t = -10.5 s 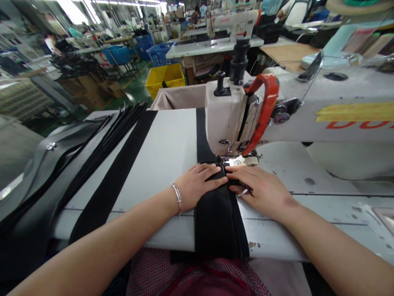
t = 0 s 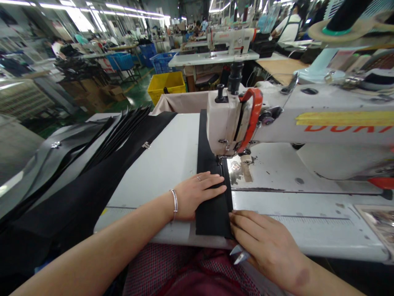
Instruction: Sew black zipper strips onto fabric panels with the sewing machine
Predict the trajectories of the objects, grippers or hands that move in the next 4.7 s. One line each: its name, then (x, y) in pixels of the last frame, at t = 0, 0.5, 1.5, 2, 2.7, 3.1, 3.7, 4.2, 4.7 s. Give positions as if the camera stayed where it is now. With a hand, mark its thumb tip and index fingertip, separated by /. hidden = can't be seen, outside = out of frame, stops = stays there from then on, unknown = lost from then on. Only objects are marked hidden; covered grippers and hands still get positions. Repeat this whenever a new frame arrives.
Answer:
black fabric strip with zipper: (212, 174) (210, 163) (203, 145) (204, 146) (203, 153) (202, 141) stops
wide black panel with zipper: (103, 177) (103, 177) (103, 177) (103, 177) (103, 177) (103, 177) (118, 161) (164, 252) outside
metal thread snips: (240, 255) (237, 231) hidden hidden hidden (240, 196) (242, 235) (245, 295) outside
left hand: (203, 212)/(227, 189) (220, 210)/(227, 192) (220, 173)/(222, 174) (218, 172)/(222, 170) (216, 173)/(220, 170) (170, 175)/(177, 162) (126, 171)/(122, 169) (140, 193)/(138, 193) (161, 246)/(157, 238)
right hand: (240, 236)/(228, 227) (241, 218)/(226, 210) (231, 175)/(226, 167) (231, 173)/(224, 168) (232, 176)/(225, 168) (238, 195)/(228, 183) (241, 233)/(228, 218) (232, 264)/(222, 236) (244, 295)/(226, 276)

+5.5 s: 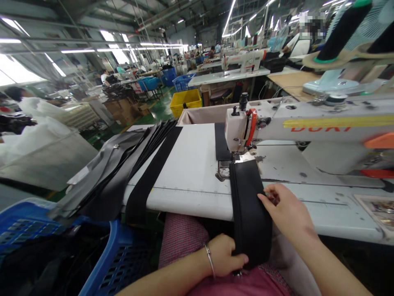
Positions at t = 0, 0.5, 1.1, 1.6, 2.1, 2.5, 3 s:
wide black panel with zipper: (251, 215) (243, 205) (247, 207) (254, 209) (257, 200) (258, 193) hidden
plain black fabric strip: (153, 171) (157, 158) (161, 169) (191, 198) (212, 177) (232, 166) (233, 162)
metal thread snips: (272, 197) (238, 192) (240, 188) (244, 186) (246, 179) (248, 179) hidden
left hand: (247, 261)/(242, 267) (170, 170)/(169, 166) (157, 164)/(157, 145) (175, 211)/(189, 192) (209, 168)/(220, 163) (224, 184)/(238, 175) (223, 186)/(239, 176)
right hand: (261, 195)/(264, 194) (243, 191)/(233, 178) (241, 188)/(235, 177) (243, 184)/(236, 173) (244, 177)/(236, 169) (247, 178)/(238, 170) unknown

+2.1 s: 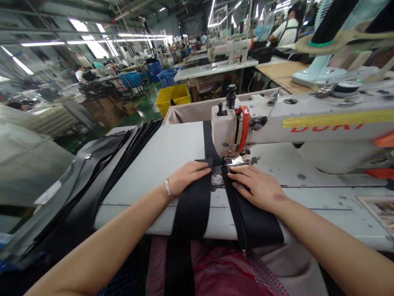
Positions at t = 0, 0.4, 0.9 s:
plain black fabric strip: (193, 209) (221, 189) (222, 182)
left hand: (198, 176)/(209, 170) (216, 193)/(232, 182) (216, 196)/(232, 183)

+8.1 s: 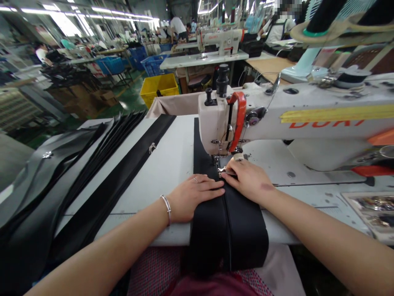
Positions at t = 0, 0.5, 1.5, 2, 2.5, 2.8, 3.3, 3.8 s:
wide black panel with zipper: (246, 218) (245, 218) (242, 210) (234, 193) (228, 164) stops
plain black fabric strip: (209, 214) (210, 213) (209, 205) (207, 172) (203, 161) (201, 153) stops
left hand: (206, 209)/(226, 194) (203, 210)/(224, 189) (203, 208)/(222, 186) (217, 209)/(222, 185) (217, 202)/(222, 181) (215, 181)/(218, 174) (218, 173)/(216, 174) (215, 181)/(220, 177)
right hand: (226, 175)/(230, 174) (226, 163)/(226, 158) (229, 184)/(220, 177) stops

